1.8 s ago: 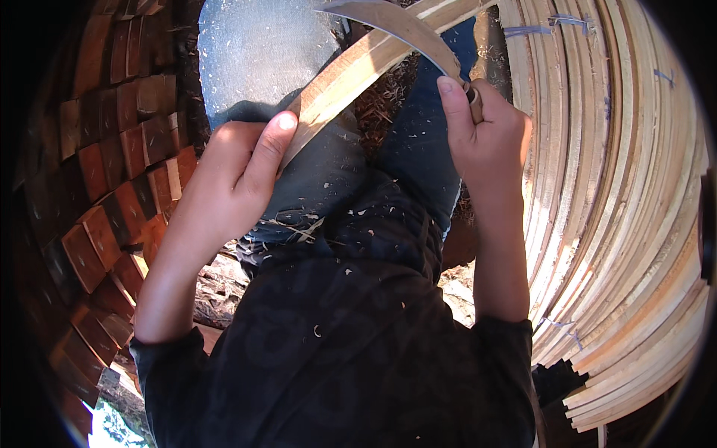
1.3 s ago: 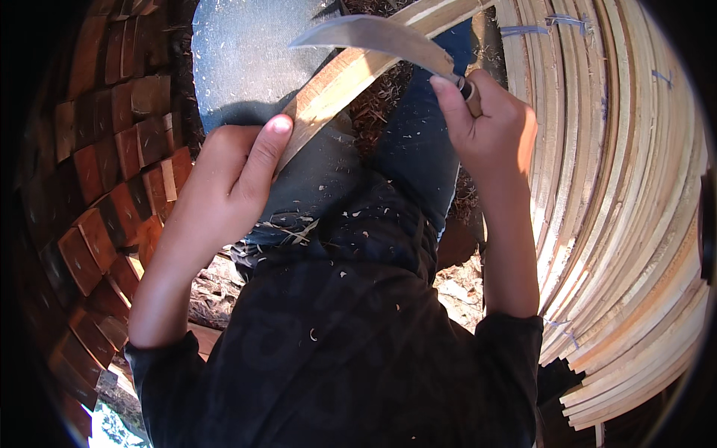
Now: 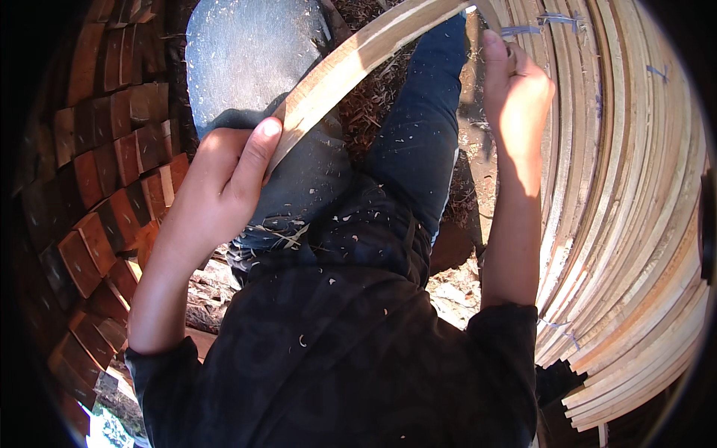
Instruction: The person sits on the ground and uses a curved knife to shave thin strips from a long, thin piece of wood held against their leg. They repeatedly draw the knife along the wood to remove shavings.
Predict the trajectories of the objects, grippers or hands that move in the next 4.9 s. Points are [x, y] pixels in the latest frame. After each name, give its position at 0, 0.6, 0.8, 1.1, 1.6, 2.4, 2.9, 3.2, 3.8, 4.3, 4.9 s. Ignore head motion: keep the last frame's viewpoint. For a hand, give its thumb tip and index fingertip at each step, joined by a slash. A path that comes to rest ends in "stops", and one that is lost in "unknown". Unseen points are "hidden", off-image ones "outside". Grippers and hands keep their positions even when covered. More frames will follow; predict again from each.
long thin wooden slat: [406, 21] [402, 28] [402, 27] [389, 39] [350, 40] [390, 90] [428, 90] [437, 98] [451, 117] [451, 128] [445, 119]
curved knife with wooden handle: [488, 17] [419, 119] [457, 131] [464, 118] [430, 117] [338, 174] [396, 166] [419, 162] [395, 194] [506, 117] [418, 160]
left hand: [276, 118]/[258, 170] [284, 122]/[259, 178] [287, 143]/[262, 177] [288, 180]/[262, 152] [224, 202]/[205, 181] [284, 245]/[252, 232] [297, 246]/[272, 232] [312, 255]/[283, 240] [337, 260]/[309, 247] [339, 265]/[315, 250] [343, 251]/[314, 240]
right hand: [468, 46]/[499, 81] [424, 139]/[430, 166] [457, 152]/[459, 176] [455, 146]/[454, 164] [419, 143]/[418, 165] [348, 202]/[398, 213] [396, 184]/[448, 198] [430, 178]/[465, 189] [400, 217]/[439, 231] [510, 149]/[522, 167] [427, 174]/[476, 183]

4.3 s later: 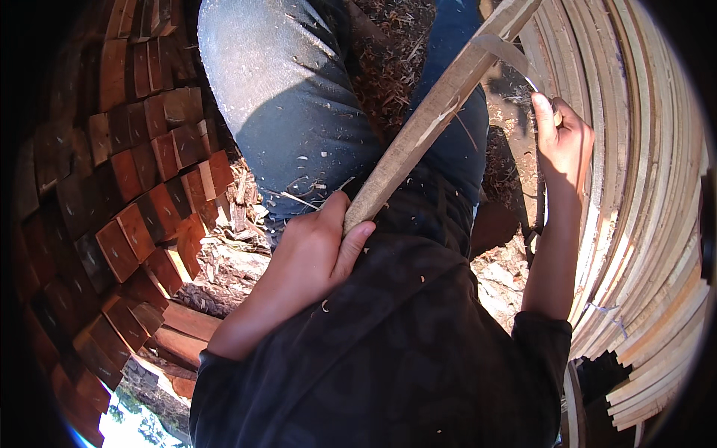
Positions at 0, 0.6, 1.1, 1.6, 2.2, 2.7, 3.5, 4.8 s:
long thin wooden slat: [464, 74] [456, 66] [449, 76] [462, 67] [465, 73] [471, 83] [460, 78] [448, 73]
curved knife with wooden handle: [521, 65] [440, 112] [490, 85] [467, 105] [466, 73] [443, 102] [533, 55] [472, 57]
left hand: [370, 221]/[345, 210] [372, 205]/[344, 198] [374, 200]/[347, 194] [387, 205]/[355, 197] [390, 203]/[361, 201] [392, 210]/[364, 202] [389, 206]/[360, 198] [383, 196]/[357, 189]
right hand: [531, 94]/[549, 117] [450, 123]/[503, 130] [493, 118]/[522, 139] [467, 135]/[503, 159] [473, 95]/[514, 110] [453, 132]/[494, 153] [517, 86]/[540, 105] [491, 76]/[524, 96]

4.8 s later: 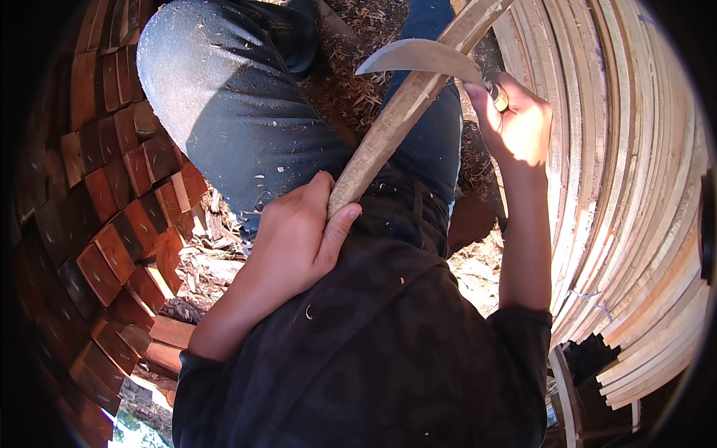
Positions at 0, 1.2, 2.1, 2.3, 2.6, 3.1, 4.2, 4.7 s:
long thin wooden slat: [426, 81] [423, 65] [433, 47] [432, 59] [386, 48] [325, 6] [403, 23] [397, 17]
curved knife with wooden handle: [450, 62] [508, 27] [463, 26] [586, 36] [529, 62] [547, 93] [439, 32] [530, 18]
left hand: [359, 211]/[332, 204] [347, 204]/[320, 202] [340, 210]/[311, 208] [337, 219]/[311, 214] [312, 209]/[285, 217] [255, 157]/[232, 152] [316, 179]/[292, 169] [310, 179]/[284, 172]
right hand: [470, 82]/[504, 101] [499, 45]/[526, 76] [510, 44]/[533, 67] [574, 44]/[578, 70] [512, 81]/[513, 91] [521, 123]/[509, 111] [488, 89]/[483, 49] [543, 69]/[527, 40]

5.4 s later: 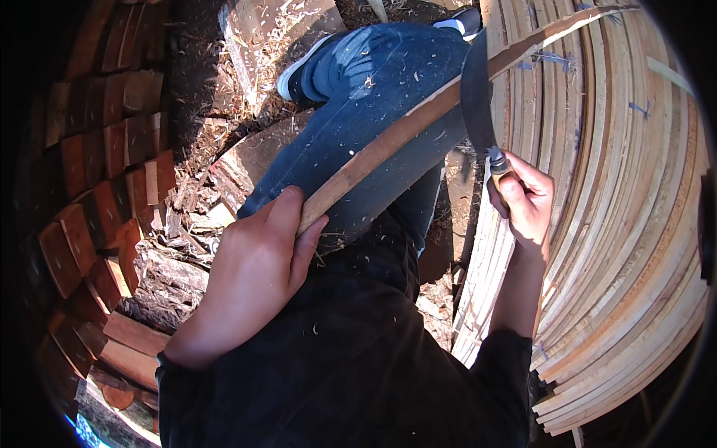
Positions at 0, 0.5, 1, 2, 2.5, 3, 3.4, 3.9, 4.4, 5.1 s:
curved knife with wooden handle: [479, 121] [505, 109] [499, 108] [484, 106] [573, 116] [483, 111] [533, 112] [558, 110] [491, 116] [477, 116]
right hand: [519, 172]/[510, 134] [513, 161]/[508, 128] [510, 159]/[503, 126] [509, 154]/[500, 125] [545, 165]/[539, 131] [512, 166]/[500, 138] [540, 162]/[506, 138] [541, 154]/[513, 126] [511, 166]/[488, 141] [508, 168]/[484, 140]

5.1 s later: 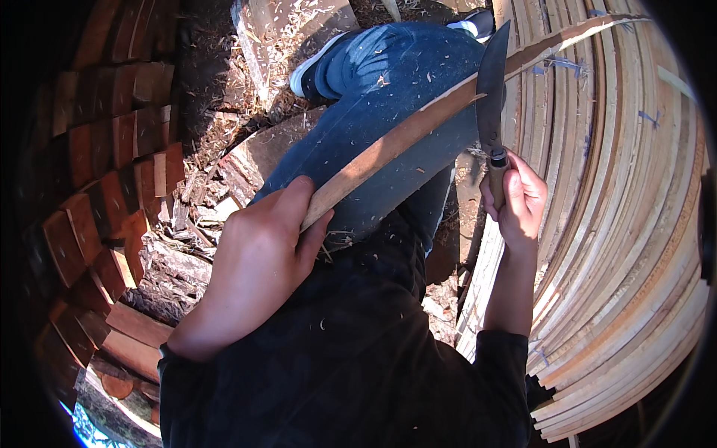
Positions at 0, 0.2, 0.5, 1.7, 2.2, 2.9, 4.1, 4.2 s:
curved knife with wooden handle: [490, 119] [507, 115] [485, 125] [487, 117] [500, 116] [537, 119] [551, 118] [490, 125]
right hand: [519, 172]/[495, 142] [521, 167]/[500, 135] [508, 170]/[487, 143] [517, 171]/[512, 134] [518, 170]/[509, 133] [505, 182]/[500, 142] [509, 184]/[513, 151] [501, 185]/[505, 152]

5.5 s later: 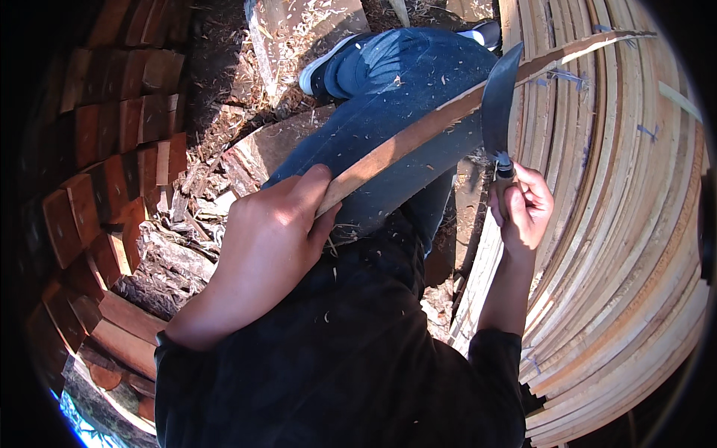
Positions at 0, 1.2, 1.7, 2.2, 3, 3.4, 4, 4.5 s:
long thin wooden slat: [454, 111] [446, 113] [441, 117] [424, 107] [436, 96] [422, 108] [433, 104] [422, 114]
curved knife with wooden handle: [495, 132] [472, 143] [451, 152] [411, 174] [432, 151] [465, 131] [428, 156] [475, 142]
left hand: [328, 206]/[318, 193] [329, 211]/[316, 190] [312, 214]/[312, 192] [292, 212]/[288, 187] [282, 227]/[273, 200] [296, 218]/[287, 187] [297, 220]/[281, 196] [299, 219]/[286, 194]
right hand: [511, 193]/[514, 159] [483, 201]/[481, 176] [485, 207]/[491, 176] [469, 214]/[472, 185] [465, 215]/[475, 180] [481, 195]/[492, 166] [475, 209]/[490, 178] [489, 205]/[501, 173]

